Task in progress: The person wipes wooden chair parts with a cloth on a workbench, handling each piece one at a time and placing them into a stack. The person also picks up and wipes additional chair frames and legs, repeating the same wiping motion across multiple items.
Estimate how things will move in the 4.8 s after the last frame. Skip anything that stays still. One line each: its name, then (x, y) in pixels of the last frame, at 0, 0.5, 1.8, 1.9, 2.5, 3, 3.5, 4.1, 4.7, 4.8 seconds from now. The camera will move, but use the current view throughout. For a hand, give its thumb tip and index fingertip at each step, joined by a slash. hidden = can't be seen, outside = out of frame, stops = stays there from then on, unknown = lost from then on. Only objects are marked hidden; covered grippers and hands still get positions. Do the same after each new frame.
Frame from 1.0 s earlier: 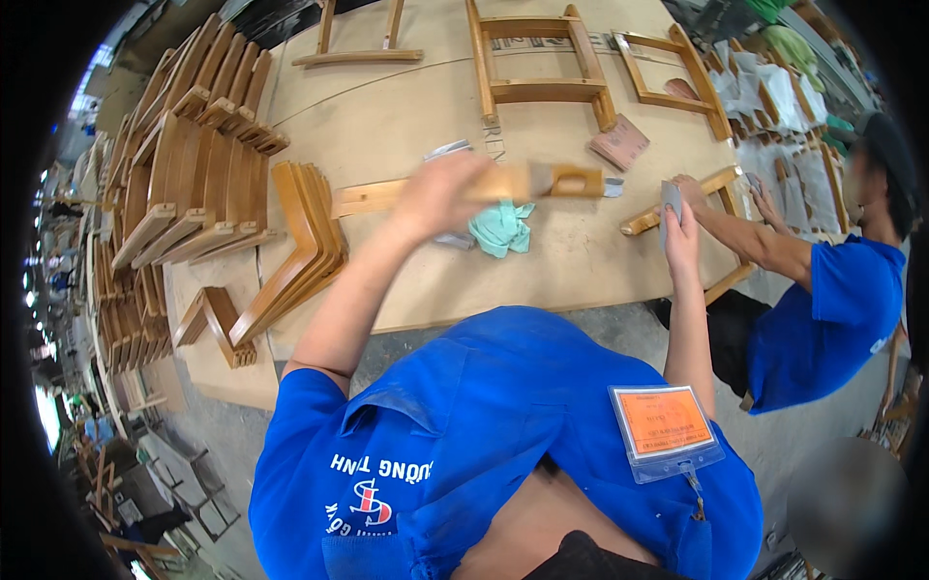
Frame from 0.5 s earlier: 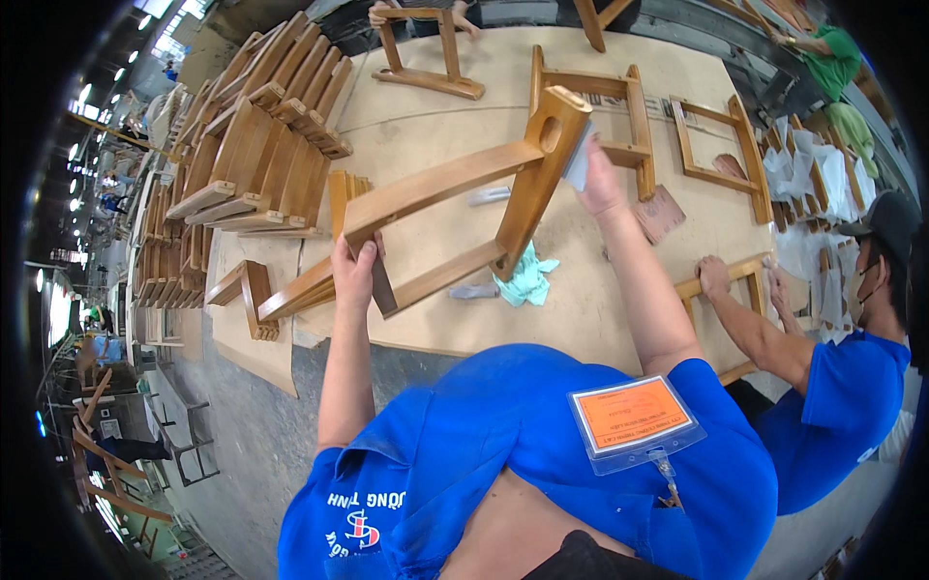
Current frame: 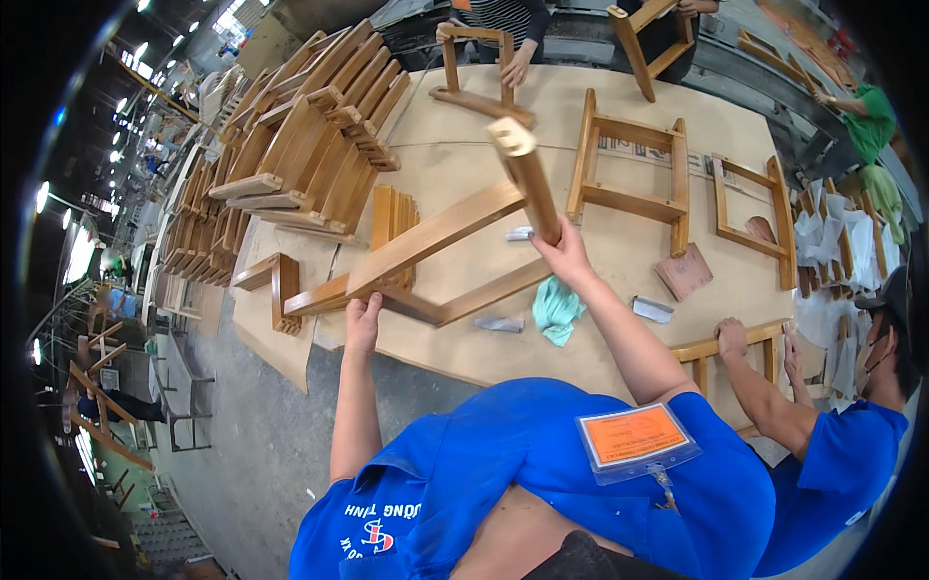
wooden chair frame: (457, 244) (480, 262) (496, 256) (491, 258) (489, 259) (532, 253) (467, 271) (466, 283) (239, 285) (259, 236)
small gray sanding pad: (563, 223) (500, 239) (549, 255) (591, 256) (574, 254) (518, 239) (550, 255) (581, 271) stops
left hand: (380, 290)/(377, 276) (369, 262)/(391, 237) (419, 240)/(388, 224) (408, 243)/(379, 227) (402, 246)/(378, 222) (418, 230)/(409, 211) (381, 277)/(369, 261) (360, 326)/(348, 312) (146, 317)/(159, 283) (149, 316)/(150, 294)
right hand: (531, 236)/(542, 201) (510, 262)/(485, 224) (553, 280)/(541, 253) (594, 271)/(588, 244) (568, 272)/(566, 240) (479, 262)/(469, 234) (626, 253)/(629, 237) (532, 278)/(537, 266) (348, 313)/(353, 297) (325, 279)/(329, 278)

